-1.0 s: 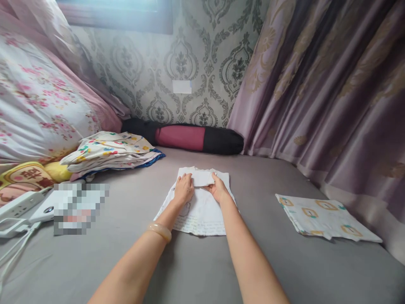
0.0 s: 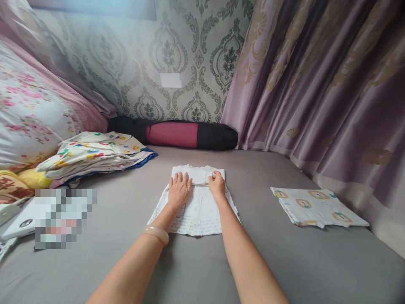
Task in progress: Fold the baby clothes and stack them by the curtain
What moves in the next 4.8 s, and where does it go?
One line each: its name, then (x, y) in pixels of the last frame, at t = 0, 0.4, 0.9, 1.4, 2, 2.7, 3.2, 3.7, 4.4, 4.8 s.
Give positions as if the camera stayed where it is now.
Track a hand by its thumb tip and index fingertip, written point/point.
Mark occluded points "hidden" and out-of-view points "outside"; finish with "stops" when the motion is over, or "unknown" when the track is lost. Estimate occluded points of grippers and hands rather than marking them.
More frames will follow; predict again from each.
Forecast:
left hand: (190, 180)/(187, 173) (175, 182)/(173, 173) (169, 186)/(169, 180) (184, 176)/(182, 171) (193, 178)/(189, 170) (194, 176)/(189, 169) (195, 176)/(190, 168) (197, 179)/(198, 171) (188, 171)/(186, 166) (171, 178)/(168, 181)
right hand: (211, 177)/(213, 171) (211, 177)/(211, 173) (211, 177)/(212, 173) (204, 174)/(202, 168) (196, 179)/(194, 172) (200, 176)/(201, 169) (199, 177)/(200, 170) (201, 177)/(201, 170) (201, 176)/(201, 169) (231, 179)/(228, 182)

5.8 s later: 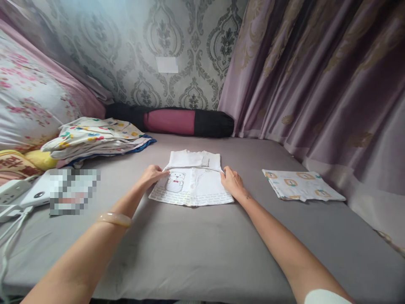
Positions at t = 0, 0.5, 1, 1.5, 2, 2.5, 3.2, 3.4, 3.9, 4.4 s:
white baby shirt with bear print: (194, 179) (194, 180) (194, 179) (194, 165) (194, 159) stops
left hand: (170, 173)/(163, 176) (163, 195)/(163, 178) (161, 189)/(164, 188) (165, 165)/(169, 164) (168, 152)/(171, 151) (170, 155)/(169, 154) (171, 151)/(168, 150) (187, 157)/(187, 154) (194, 161)/(195, 156) (194, 160)/(193, 154)
right hand: (222, 174)/(223, 171) (227, 197)/(222, 189) (231, 195)/(220, 193) (223, 170)/(216, 165) (223, 159)/(216, 153) (221, 156)/(220, 155) (224, 155)/(222, 155) (208, 156)/(206, 152) (196, 161)/(194, 154) (197, 159)/(196, 154)

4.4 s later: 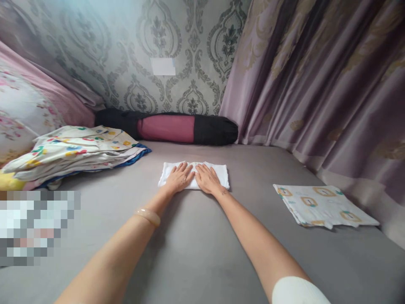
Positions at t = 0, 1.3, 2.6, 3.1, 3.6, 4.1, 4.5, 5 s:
left hand: (193, 174)/(192, 166) (177, 175)/(176, 168) (173, 172)/(175, 168) (162, 168)/(167, 163) (157, 167)/(162, 162) (154, 166)/(158, 161) (156, 166)/(161, 162) (173, 173)/(175, 166)
right hand: (197, 174)/(195, 166) (209, 171)/(212, 164) (193, 170)/(195, 163) (185, 173)/(190, 165) (173, 173)/(179, 165) (167, 174)/(168, 164) (160, 173)/(166, 164) (180, 172)/(181, 164)

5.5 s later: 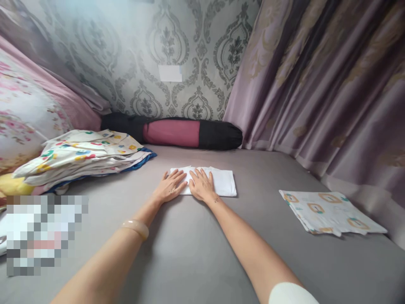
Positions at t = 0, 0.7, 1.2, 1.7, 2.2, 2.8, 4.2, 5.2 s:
white baby shirt with bear print: (201, 182) (201, 182) (201, 182) (201, 182) (201, 181) (201, 180) (210, 161) (206, 209)
left hand: (186, 183)/(187, 174) (189, 185)/(186, 175) (189, 185)/(186, 174) (184, 176)/(184, 175) (183, 173)/(183, 170) (185, 172)/(184, 170) (179, 163)/(184, 162) (164, 224)/(177, 219)

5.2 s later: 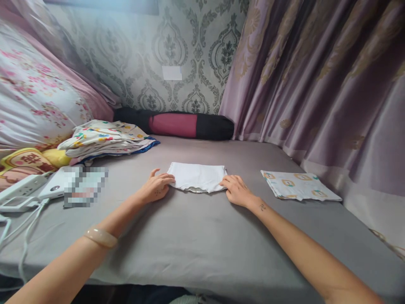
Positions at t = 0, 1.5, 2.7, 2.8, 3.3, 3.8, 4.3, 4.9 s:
left hand: (166, 186)/(175, 184) (195, 175)/(196, 167) (189, 175)/(189, 168) (189, 175)/(190, 168) (188, 174)/(185, 166) (180, 173)/(178, 165) (181, 173)/(179, 165) (188, 174)/(187, 167)
right hand: (229, 188)/(221, 188) (202, 173)/(202, 166) (207, 175)/(207, 168) (207, 175)/(207, 168) (210, 174)/(215, 167) (218, 174)/(222, 167) (217, 174)/(220, 166) (210, 175)/(214, 168)

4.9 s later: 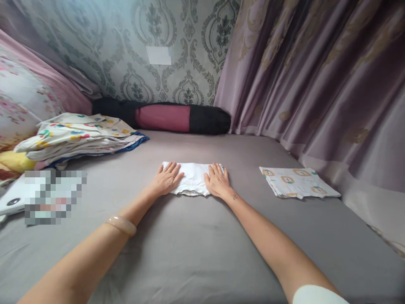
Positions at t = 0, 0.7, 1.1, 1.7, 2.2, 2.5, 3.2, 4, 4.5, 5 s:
left hand: (181, 175)/(181, 166) (191, 178)/(190, 168) (192, 178)/(189, 167) (158, 167)/(161, 164) (154, 170)/(157, 167) (155, 170)/(158, 168) (154, 167)/(159, 169) (166, 176)/(172, 169) (170, 178)/(174, 170) (175, 182)/(175, 170)
right hand: (206, 174)/(209, 166) (198, 175)/(200, 166) (198, 174)/(199, 166) (186, 173)/(189, 164) (175, 173)/(179, 164) (171, 174)/(177, 165) (158, 172)/(165, 162) (175, 172)/(178, 164) (176, 173)/(177, 165) (187, 172)/(191, 163)

